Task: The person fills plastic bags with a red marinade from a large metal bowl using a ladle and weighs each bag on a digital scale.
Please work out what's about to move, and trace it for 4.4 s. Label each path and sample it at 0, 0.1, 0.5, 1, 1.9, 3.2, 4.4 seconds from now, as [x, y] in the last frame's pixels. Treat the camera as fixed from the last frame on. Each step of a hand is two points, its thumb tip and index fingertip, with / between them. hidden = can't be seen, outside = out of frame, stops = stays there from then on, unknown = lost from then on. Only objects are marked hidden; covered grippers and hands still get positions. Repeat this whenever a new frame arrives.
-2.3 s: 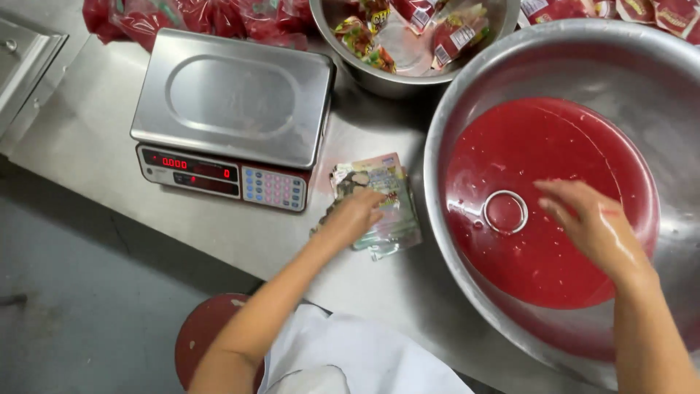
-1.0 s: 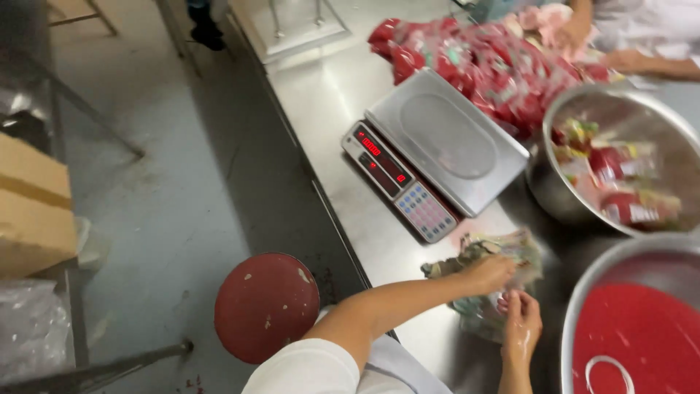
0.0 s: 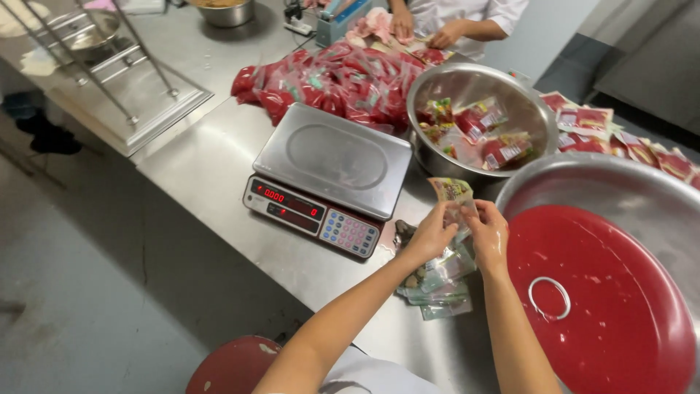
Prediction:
printed plastic tocino pouch: [453, 201] [457, 202] [504, 212] [543, 237] [560, 234] [549, 234] [554, 230]
left hand: [459, 222]/[457, 204] [459, 220]/[459, 202] [500, 208]/[514, 202] [567, 240]/[577, 235] [559, 227]/[567, 219] [541, 222]/[550, 215] [547, 221]/[552, 218]
right hand: [461, 210]/[467, 203] [467, 212]/[472, 207] [514, 231]/[520, 222] [551, 266]/[561, 246] [629, 277]/[640, 284] [528, 283]/[526, 261] [567, 324]/[552, 299]

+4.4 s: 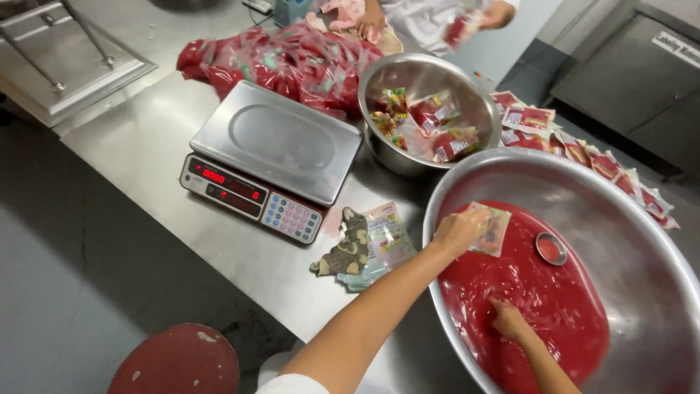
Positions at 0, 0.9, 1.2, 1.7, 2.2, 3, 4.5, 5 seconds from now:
printed plastic tocino pouch: [488, 229] [486, 242] [482, 246] [478, 233] [475, 229] [482, 234] [488, 238] [495, 254]
red marinated meat piece: hidden [566, 245] [510, 225] hidden hidden hidden hidden hidden
red marinated meat piece: hidden hidden hidden hidden hidden hidden [486, 301] [550, 269]
left hand: [481, 220]/[487, 217] [488, 228]/[489, 223] [487, 223]/[487, 225] [470, 210]/[474, 211] [469, 206]/[472, 209] [480, 212]/[482, 212] [484, 217]/[489, 215] [498, 232]/[499, 235]
right hand: [499, 319]/[488, 296] [551, 256]/[545, 229] [496, 232]/[496, 209] [531, 227]/[523, 220] [457, 245]/[461, 222] [479, 302]/[489, 281] [492, 294]/[490, 285] [550, 271]/[542, 259]

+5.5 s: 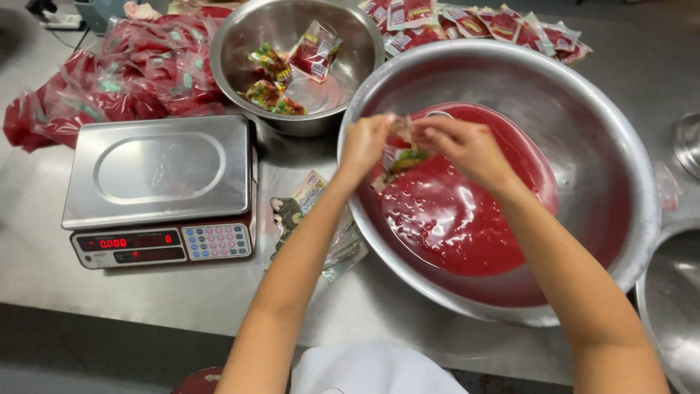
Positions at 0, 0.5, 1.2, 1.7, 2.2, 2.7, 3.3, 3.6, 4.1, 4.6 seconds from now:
printed plastic tocino pouch: [398, 153] [189, 148] [189, 144] [194, 147] [203, 141] [199, 137] [370, 146] [424, 157] [270, 122] [173, 160]
small round metal ladle cup: [439, 118] [439, 118] [439, 118] [439, 118] [439, 118] [439, 118] [439, 118] [439, 118] [439, 118] [424, 146]
red marinated meat piece: hidden hidden hidden hidden hidden [388, 198] [441, 137] [445, 131] hidden hidden
left hand: [389, 117]/[393, 120] [217, 148]/[210, 136] [221, 143]/[191, 118] [201, 133]/[205, 134] [191, 130]/[188, 126] [172, 120]/[177, 132] [372, 119]/[374, 121] [425, 129]/[426, 135] [250, 95]/[254, 115] [197, 154]/[171, 126]
right hand: [430, 136]/[414, 126] [421, 216]/[415, 201] [418, 203]/[412, 204] [414, 180]/[410, 173] [396, 169]/[395, 155] [403, 203]/[394, 203] [439, 146]/[434, 136] [451, 142]/[443, 130] [445, 116]/[436, 116] [433, 144]/[444, 131]

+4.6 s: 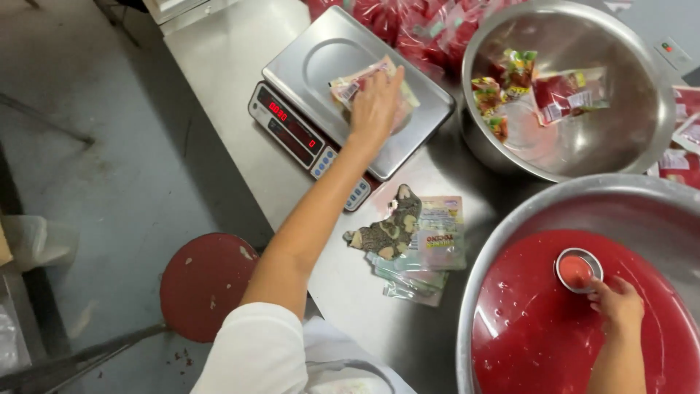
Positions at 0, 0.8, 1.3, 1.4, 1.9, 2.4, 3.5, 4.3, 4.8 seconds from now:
small round metal ladle cup: [579, 270] [555, 270] [560, 280] stops
left hand: [393, 104]/[399, 67] [392, 98]/[400, 78] [386, 97]/[389, 84] [389, 97]/[392, 82] [394, 101]/[396, 83] [394, 98]/[397, 78] [401, 106]/[398, 80] [400, 107]/[392, 81] [399, 112]/[392, 81]
right hand: [592, 279]/[615, 278] [560, 284]/[569, 279] [585, 303]/[593, 299] [574, 313]/[587, 302] [597, 276]/[615, 275] [580, 254]/[579, 247] outside [607, 336]/[606, 321] [533, 270]/[539, 258]

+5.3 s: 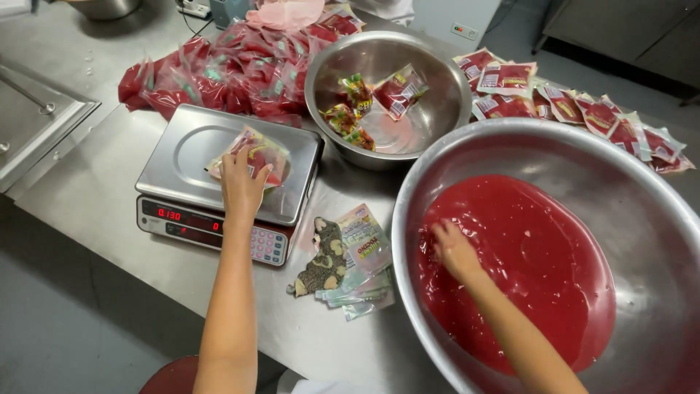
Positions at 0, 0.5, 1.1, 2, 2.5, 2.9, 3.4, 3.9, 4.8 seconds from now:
printed plastic tocino pouch: [252, 160] [257, 160] [260, 161] [250, 159] [250, 159] [250, 159] [248, 155] [245, 154] [481, 202]
red marinated meat piece: hidden hidden [462, 239] [507, 251] [393, 199] [266, 164] hidden hidden hidden
left hand: [271, 167]/[249, 149] [260, 173]/[237, 156] [264, 168]/[249, 153] [454, 228]/[453, 221] [221, 201]/[212, 183] [172, 214]/[159, 201] [283, 165]/[273, 144] [261, 147]/[258, 141] [502, 172]/[501, 170]
right hand: [439, 245]/[436, 230] [434, 243]/[430, 239] [467, 234]/[464, 221] [520, 250]/[513, 233] [402, 202]/[392, 197] [279, 169]/[273, 151] [492, 232]/[509, 220] [534, 241]/[547, 236] [546, 224]/[553, 221]

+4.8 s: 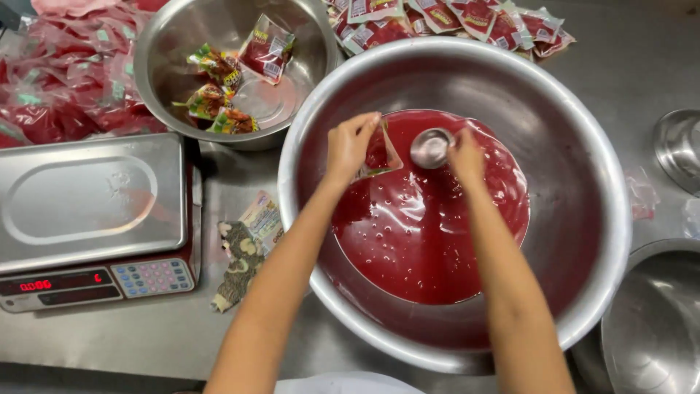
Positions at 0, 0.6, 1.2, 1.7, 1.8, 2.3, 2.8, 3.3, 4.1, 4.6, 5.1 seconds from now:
printed plastic tocino pouch: [376, 151] [365, 149] [366, 149] [371, 154] [369, 155] [373, 158] [376, 163] [135, 161] [112, 193] [113, 196] [158, 129]
small round metal ladle cup: [432, 149] [411, 155] [419, 149] [412, 132] [407, 130] [388, 129] [426, 223] [426, 223] [426, 223] [426, 223] hidden
left hand: [377, 117]/[378, 114] [360, 115]/[360, 115] [359, 120]/[360, 124] [362, 128]/[365, 139] [363, 129]/[367, 141] [362, 133]/[365, 145] [374, 125]/[376, 140] [66, 128]/[76, 158] [49, 188]/[52, 199] [36, 190]/[52, 195] outside
right hand: [451, 148]/[457, 143] [425, 165]/[427, 162] [434, 153]/[437, 151] [428, 132]/[434, 129] [423, 128]/[428, 125] [405, 132]/[411, 126] [394, 194]/[388, 168] [127, 177]/[75, 158] [99, 213]/[92, 177] [97, 206]/[102, 181] [131, 109]/[139, 106]

